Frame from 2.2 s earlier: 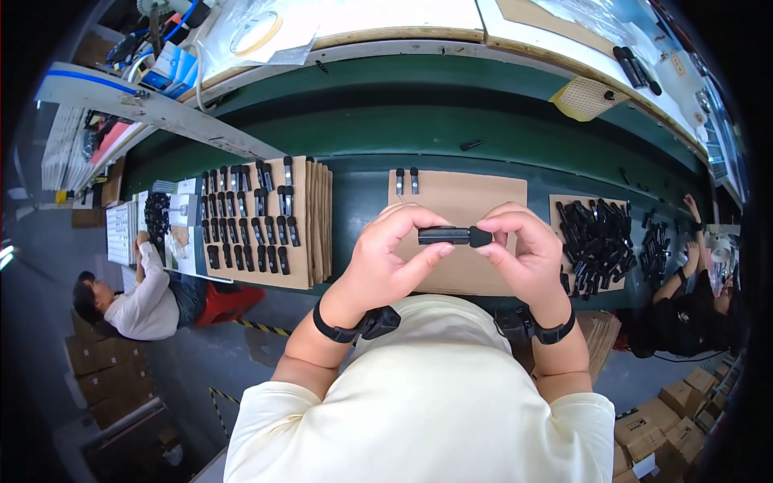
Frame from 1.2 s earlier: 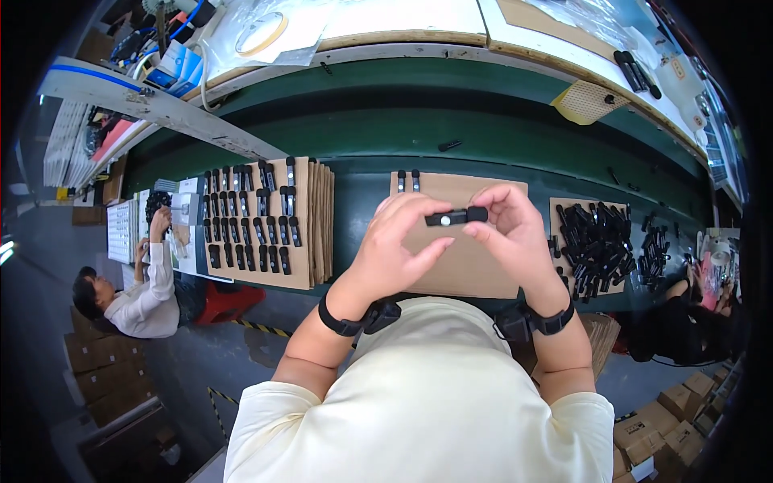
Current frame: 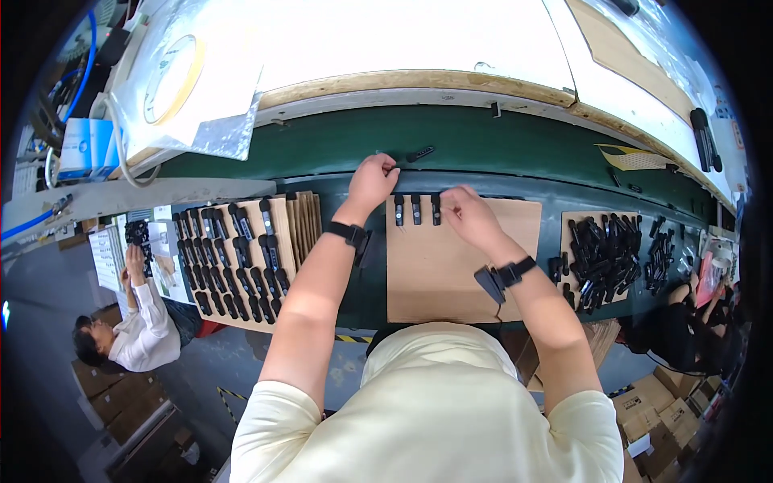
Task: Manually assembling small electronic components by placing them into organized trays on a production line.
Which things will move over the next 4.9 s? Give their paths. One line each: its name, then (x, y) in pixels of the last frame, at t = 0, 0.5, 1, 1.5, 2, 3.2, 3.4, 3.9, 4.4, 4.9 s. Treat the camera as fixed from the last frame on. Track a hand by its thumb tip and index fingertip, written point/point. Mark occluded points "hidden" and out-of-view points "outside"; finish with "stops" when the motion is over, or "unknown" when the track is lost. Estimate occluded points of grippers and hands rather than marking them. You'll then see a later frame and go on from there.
black clip-on microphone: (420, 153) (403, 154) (472, 295) (505, 450) (507, 472) (479, 321) (471, 248) (453, 209) stops
black clip-on microphone: (614, 176) (614, 176) (614, 176) (614, 176) (614, 176) (614, 176) (614, 176) (614, 176) (614, 176) (546, 166)
left hand: (395, 171)/(391, 165) (397, 166)/(389, 156) (439, 267)/(439, 245) (473, 374)/(485, 364) (477, 391)/(484, 382) (461, 278)/(471, 270) (430, 257)/(432, 250) (387, 243)/(378, 231) (376, 240)/(365, 228) (360, 257)/(353, 241)
right hand: (448, 211)/(446, 197) (502, 267)/(502, 257) (475, 281)/(484, 251) (486, 366)/(499, 357) (497, 385)/(511, 376) (479, 273)/(472, 253) (472, 225)/(468, 212) (451, 195)/(451, 189) (509, 168)/(511, 161) (538, 169)/(541, 160)

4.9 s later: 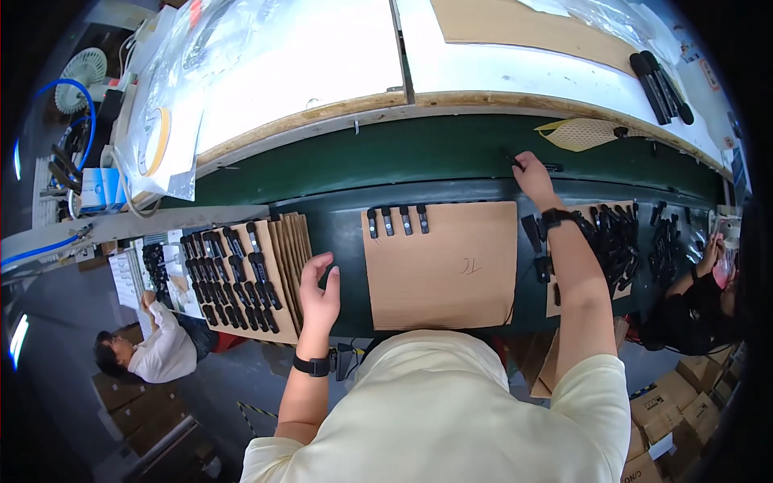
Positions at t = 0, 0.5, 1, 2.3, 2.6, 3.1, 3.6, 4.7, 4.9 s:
black clip-on microphone: (517, 163) (408, 421) outside (432, 255) (435, 224) (435, 217) stops
black clip-on microphone: (552, 167) (552, 167) (552, 167) (552, 167) (552, 167) (552, 167) (455, 165) (385, 448) (387, 461)
left hand: (335, 270)/(328, 257) (427, 322)/(438, 295) (412, 367)/(419, 364) (388, 267)/(387, 252) (370, 258)/(357, 242) (368, 255)/(354, 241) (329, 267)/(319, 254) (409, 373)/(408, 358) (408, 381)/(409, 373)
right hand: (514, 168)/(517, 158) (461, 318)/(460, 294) (444, 374)/(442, 357) (441, 230)/(440, 216) (441, 212)/(444, 202) (442, 199)/(443, 189) (462, 170)/(465, 159) (433, 371)/(432, 364) (437, 379)/(431, 376)

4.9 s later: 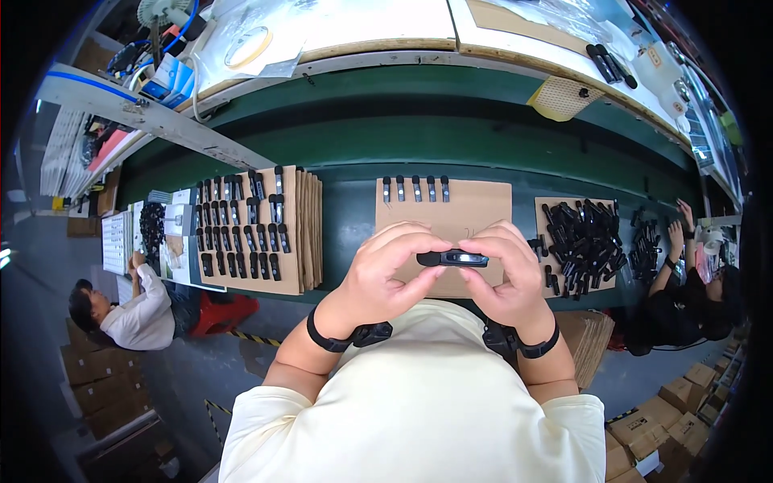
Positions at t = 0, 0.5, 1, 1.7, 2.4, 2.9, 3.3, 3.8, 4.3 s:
black clip-on microphone: (453, 258) (452, 262) (442, 234) (463, 206) (460, 189) stops
black clip-on microphone: hidden hidden hidden hidden hidden hidden (456, 130) (433, 190) (439, 255)
left hand: (437, 269)/(444, 244) (441, 274)/(442, 246) (435, 241)/(436, 213) (426, 235)/(423, 223) (365, 220)/(354, 208) (370, 246)/(347, 206) (374, 246)/(353, 206) (368, 226)/(349, 200) (441, 274)/(444, 243)
right hand: (464, 269)/(465, 246) (466, 271)/(466, 250) (456, 252)/(457, 212) (460, 205)/(464, 196) (464, 180)/(468, 174) (454, 134)/(457, 127) (465, 136)/(465, 132) (462, 202)/(456, 186) (457, 269)/(461, 244)

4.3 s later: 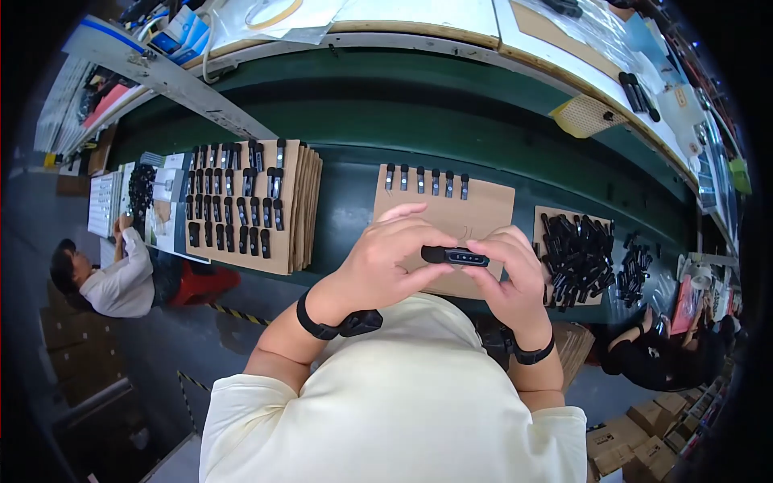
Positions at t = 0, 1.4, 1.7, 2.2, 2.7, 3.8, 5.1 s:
black clip-on microphone: (455, 256) (473, 257) (461, 226) (480, 188) stops
black clip-on microphone: hidden hidden (488, 124) (488, 124) (488, 124) (464, 153) (472, 255)
left hand: (446, 273)/(455, 242) (444, 261)/(447, 237) (418, 236)/(419, 220) (354, 219)/(352, 216) (356, 231)/(344, 204) (359, 218)/(346, 195) (448, 263)/(453, 236)
right hand: (463, 270)/(472, 246) (473, 263)/(481, 240) (461, 237)/(467, 227) (475, 197)/(486, 200) (482, 168)/(490, 164) (473, 165)/(474, 151) (487, 265)/(494, 248)

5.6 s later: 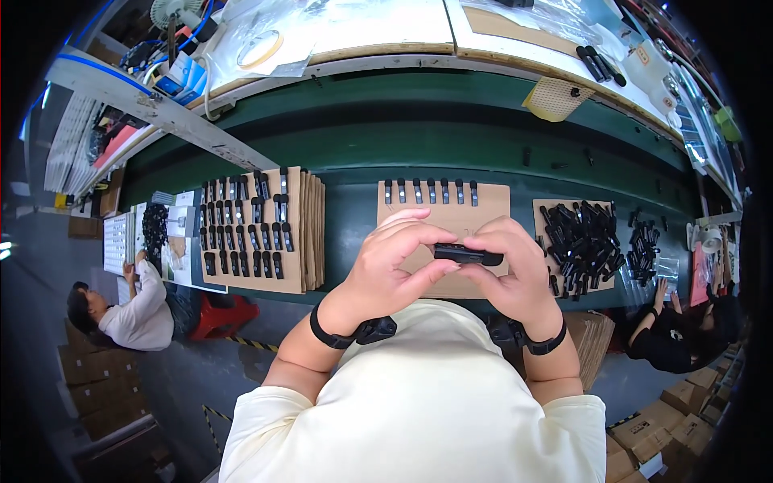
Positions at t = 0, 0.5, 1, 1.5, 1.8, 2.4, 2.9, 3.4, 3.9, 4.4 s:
black clip-on microphone: (467, 255) (474, 291) (461, 279) (464, 257) (467, 249) (492, 203) (486, 194) stops
black clip-on microphone: (527, 156) (527, 156) (527, 156) (527, 156) (527, 156) (527, 156) (527, 156) (467, 94) (450, 87) (467, 201)
left hand: (451, 268)/(449, 240) (458, 310)/(447, 274) (457, 306)/(449, 260) (458, 282)/(449, 252) (458, 264)/(458, 241) (396, 236)/(395, 224) (395, 229)/(393, 221) unknown
right hand: (462, 265)/(472, 240) (460, 301)/(475, 275) (465, 290)/(469, 271) (471, 280)/(486, 245) (476, 267)/(487, 240) (495, 203)/(493, 191) (484, 191)/(482, 182) (462, 167)/(462, 160) (464, 194)/(461, 176) (477, 248)/(475, 222)

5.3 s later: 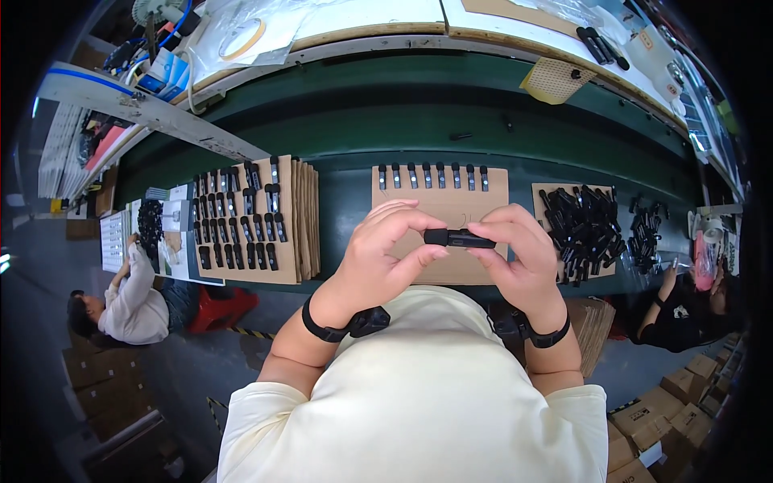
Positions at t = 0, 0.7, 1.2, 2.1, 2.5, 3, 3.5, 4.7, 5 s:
black clip-on microphone: (459, 238) (477, 200) (498, 178) stops
black clip-on microphone: (507, 122) (507, 122) (507, 122) (507, 122) (440, 65) (416, 49) (481, 138) (508, 269) (513, 275)
black clip-on microphone: (460, 135) (460, 135) (460, 135) (460, 135) (460, 135) (460, 135) (372, 117) (445, 242) (446, 246)
left hand: (440, 252)/(438, 227) (411, 231)/(410, 215) (368, 224)/(366, 215) (361, 197)/(359, 193) (348, 195)/(346, 193) (378, 150)/(377, 145) (373, 149)/(371, 145) (435, 259)/(439, 228) (435, 258)/(444, 235)
right hand: (473, 252)/(474, 228) (476, 217)/(480, 211) (494, 187)/(503, 186) (490, 161)/(495, 154) (458, 143)/(457, 132) (468, 141)/(466, 135) (503, 213)/(504, 195) (464, 260)/(476, 233) (468, 261)/(479, 235)

